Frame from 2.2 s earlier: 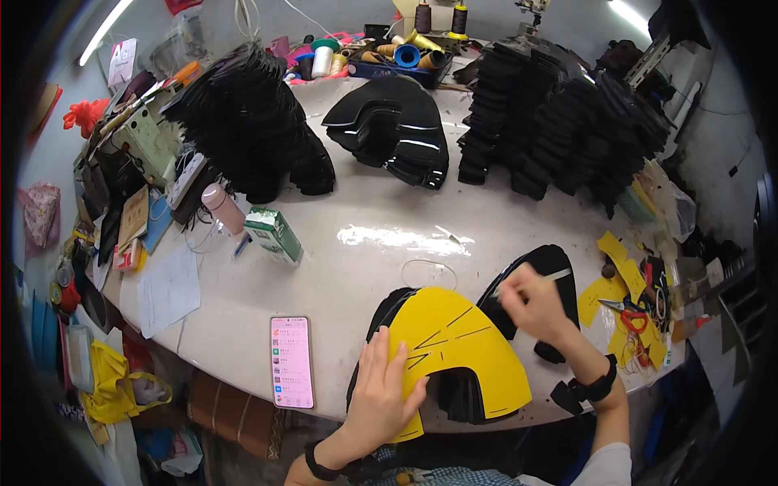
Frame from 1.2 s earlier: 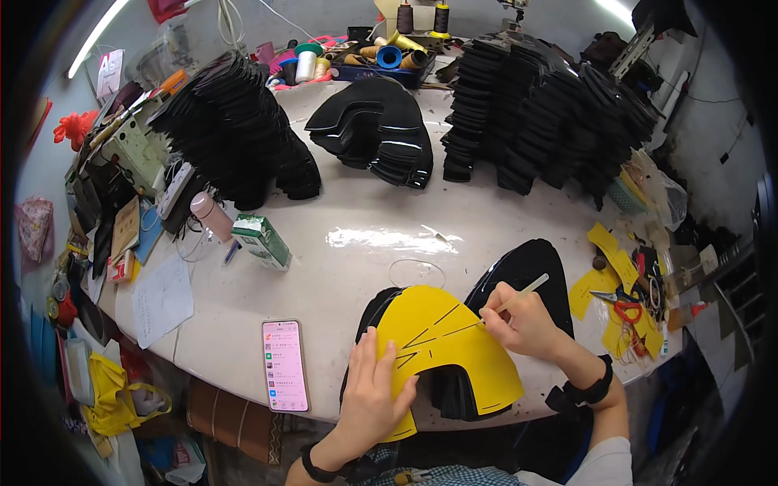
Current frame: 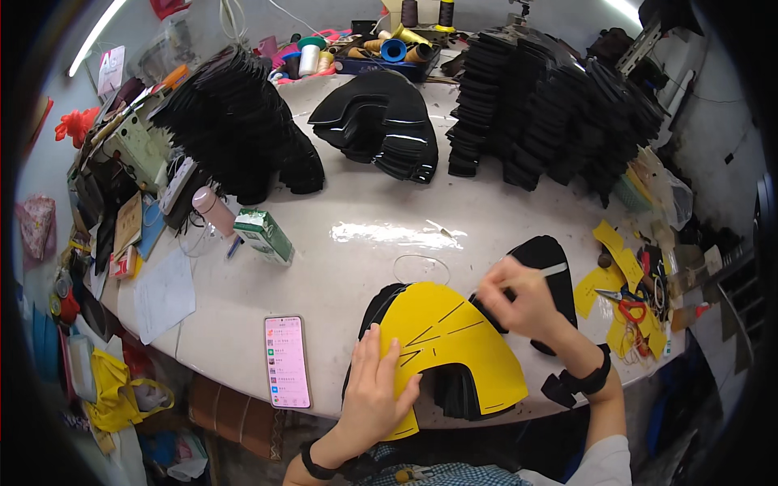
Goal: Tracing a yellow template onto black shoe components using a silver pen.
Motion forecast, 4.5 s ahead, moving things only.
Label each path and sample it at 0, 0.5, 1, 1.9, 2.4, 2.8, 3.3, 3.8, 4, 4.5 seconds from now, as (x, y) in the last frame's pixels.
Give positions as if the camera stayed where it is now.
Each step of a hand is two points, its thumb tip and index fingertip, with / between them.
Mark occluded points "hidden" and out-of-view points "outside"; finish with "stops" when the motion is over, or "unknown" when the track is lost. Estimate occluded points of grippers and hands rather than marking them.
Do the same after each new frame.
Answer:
yellow template: (444, 330) (428, 303) (444, 329) (423, 304) (421, 306) (425, 307) (419, 328) (432, 322) (433, 323) (419, 327)
silver pen: (532, 277) (439, 327) (509, 271) (444, 331) (440, 326) (413, 343) (464, 324) (410, 374) (408, 373) (462, 327)
right hand: (477, 294)/(481, 296) (416, 343)/(425, 335) (473, 289)/(481, 291) (410, 345)/(422, 339) (405, 351)/(411, 346) (381, 363)/(387, 355) (433, 349)/(442, 343) (383, 392)/(389, 383) (387, 393)/(392, 382) (428, 352)/(434, 348)

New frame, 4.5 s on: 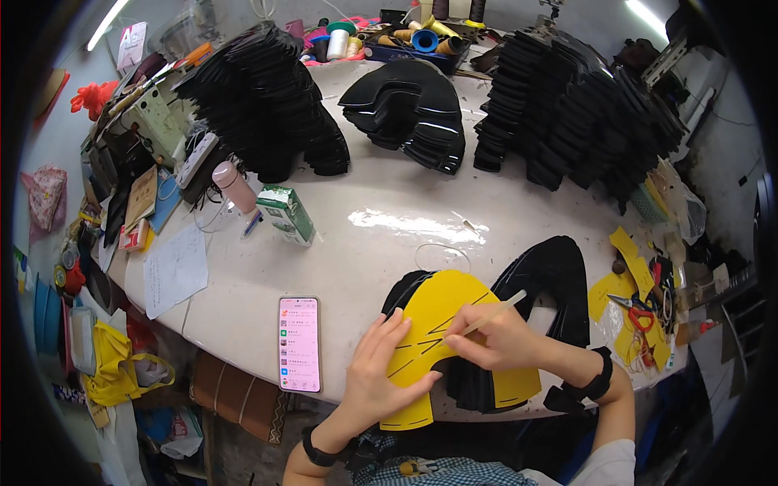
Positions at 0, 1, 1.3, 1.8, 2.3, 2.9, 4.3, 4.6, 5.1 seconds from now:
yellow template: (440, 316) (442, 317) (443, 318) (457, 320) (456, 323) (329, 261) (389, 247) (359, 300) (461, 333)
silver pen: (484, 318) (493, 311) (482, 322) (531, 306) (545, 265) (474, 302) (639, 268) (573, 254) (515, 367)
black U-shaped shoe piece: hidden hidden hidden hidden hidden (444, 329) (587, 283) (550, 263) (557, 268)
right hand: (449, 341)/(454, 337) (460, 331)/(467, 327) (453, 337)/(461, 334) (486, 290)/(480, 279) (495, 261)/(481, 258) (456, 284)/(462, 276) (616, 259)/(622, 255) (564, 248)/(567, 242) (500, 355)/(495, 342)

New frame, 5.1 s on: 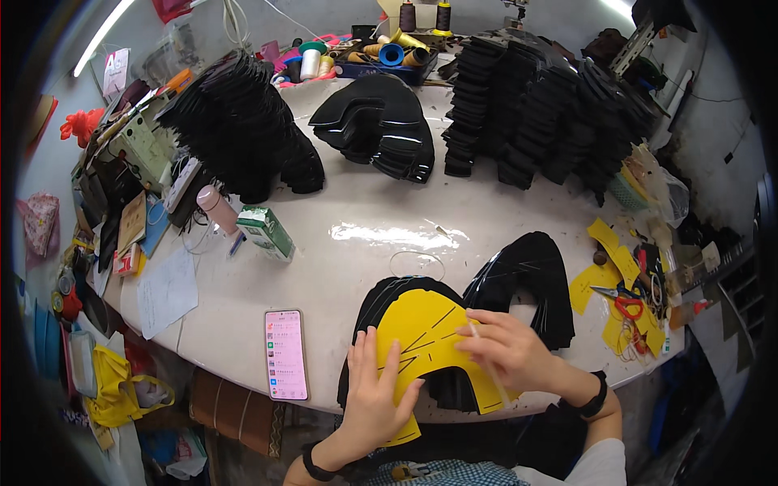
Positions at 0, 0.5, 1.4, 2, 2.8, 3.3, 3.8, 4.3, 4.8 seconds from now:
yellow template: (432, 334) (428, 336) (406, 325) (418, 331) (433, 339) (418, 314) (436, 338) (416, 332) (409, 331)
silver pen: (489, 363) (483, 373) (436, 335) (460, 318) (512, 294) (436, 346) (521, 308) (456, 345) (448, 338)
right hand: (473, 353)/(465, 340) (469, 364)/(461, 354) (411, 349)/(418, 344) (432, 333)/(441, 328) (472, 302)/(478, 300) (411, 355)/(420, 348) (487, 318)/(496, 319) (426, 358)/(436, 350) (413, 360)/(425, 357)

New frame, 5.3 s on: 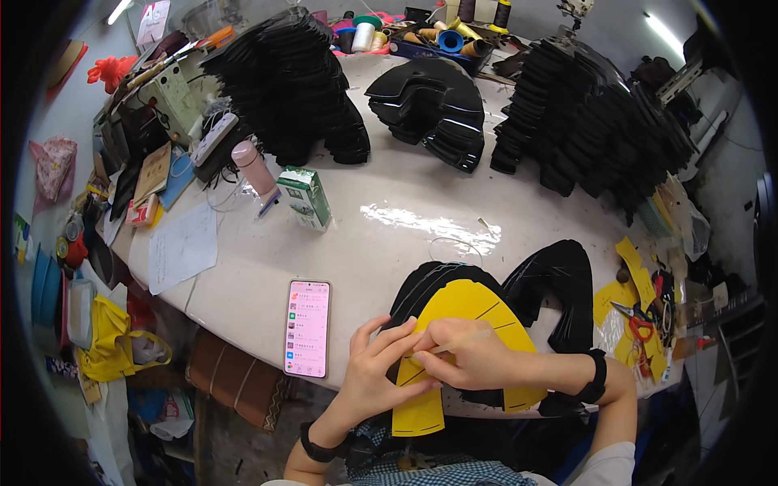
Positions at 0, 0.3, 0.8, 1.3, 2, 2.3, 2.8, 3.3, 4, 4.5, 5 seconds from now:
yellow template: (462, 309) (460, 306) (453, 321) (467, 321) (460, 324) (469, 327) (465, 326) (474, 335) (368, 279) (413, 232) (418, 248)
silver pen: (445, 346) (465, 349) (501, 331) (444, 374) (516, 320) (540, 311) (527, 338) (530, 309) (485, 309) (512, 340) (671, 373)
black U-shaped shoe piece: hidden hidden hidden hidden hidden hidden hidden (456, 281) (457, 321) (467, 312) (636, 398)
left hand: (431, 382)/(422, 337) (429, 381)/(423, 338) (431, 381)/(421, 337) (423, 383)/(422, 336) (437, 387)/(421, 340) (444, 370)/(435, 323) (447, 372)/(444, 327) (448, 373)/(439, 324) (381, 317)/(385, 277) (421, 301)/(437, 268) (425, 303)/(444, 276)
right hand: (420, 355)/(428, 351) (436, 358)/(443, 352) (466, 347)/(475, 343) (416, 387)/(425, 377) (475, 338)/(477, 335) (518, 297)/(505, 290) (492, 321)/(484, 305) (497, 301)/(489, 289) (468, 292)/(469, 285) (490, 339)/(495, 333) (665, 360)/(661, 353)

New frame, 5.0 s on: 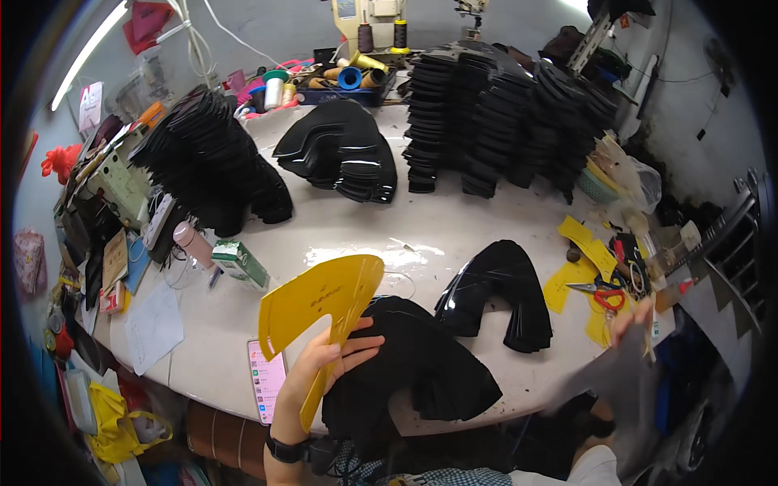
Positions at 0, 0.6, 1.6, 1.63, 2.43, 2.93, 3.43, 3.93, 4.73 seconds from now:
yellow template: (331, 295) (305, 343) (402, 355) (401, 355) (384, 342) (411, 355) (387, 335) (414, 355) (389, 333)
silver pen: (647, 340) (529, 252) (450, 371) (450, 371) (412, 355) (460, 305) (411, 360) (488, 310) (399, 364)
black U-shaped shoe piece: (614, 377) (503, 268) stops
left hand: (343, 345)/(368, 313) (336, 382)/(334, 337) (395, 406)/(372, 373) stops
right hand: (636, 330)/(630, 324) (515, 247)/(519, 239) (438, 369)/(425, 358) (439, 368)/(425, 358) (388, 367)/(396, 360) (429, 320)/(439, 318) (383, 373)/(394, 366) (457, 328)/(467, 326) (380, 374)/(391, 367)

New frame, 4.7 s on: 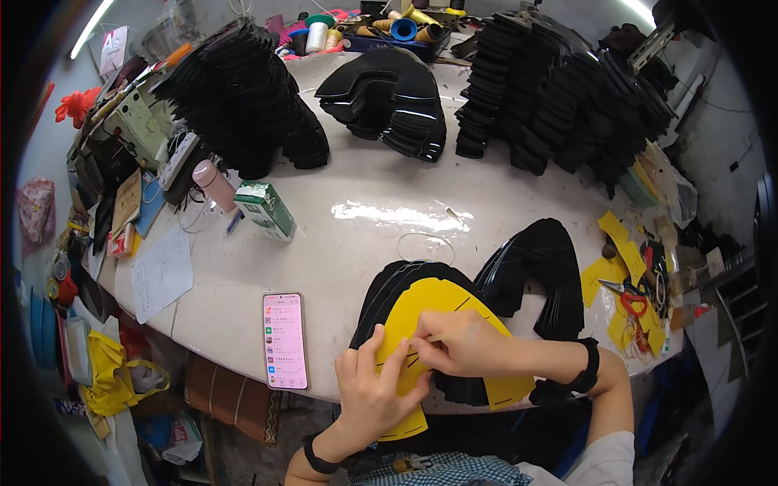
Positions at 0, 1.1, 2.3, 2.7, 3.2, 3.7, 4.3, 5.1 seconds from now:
yellow template: (428, 301) (423, 317) (435, 308) (427, 319) (442, 319) (423, 322) (444, 328) (313, 311)
silver pen: (438, 337) (466, 335) (422, 348) (474, 338) (424, 373) (460, 336) (487, 307) (455, 302)
left hand: (420, 375)/(405, 344) (419, 376)/(406, 345) (410, 381)/(394, 349) (413, 383)/(396, 346) (409, 390)/(398, 344) (415, 393)/(398, 345) (430, 372)/(411, 331) (334, 341)/(325, 288)
right hand: (416, 346)/(429, 340) (433, 349)/(443, 340) (389, 367)/(394, 358) (442, 350)/(452, 344) (401, 392)/(403, 381) (431, 357)/(437, 350) (466, 298)/(458, 280) (433, 300)/(428, 277)

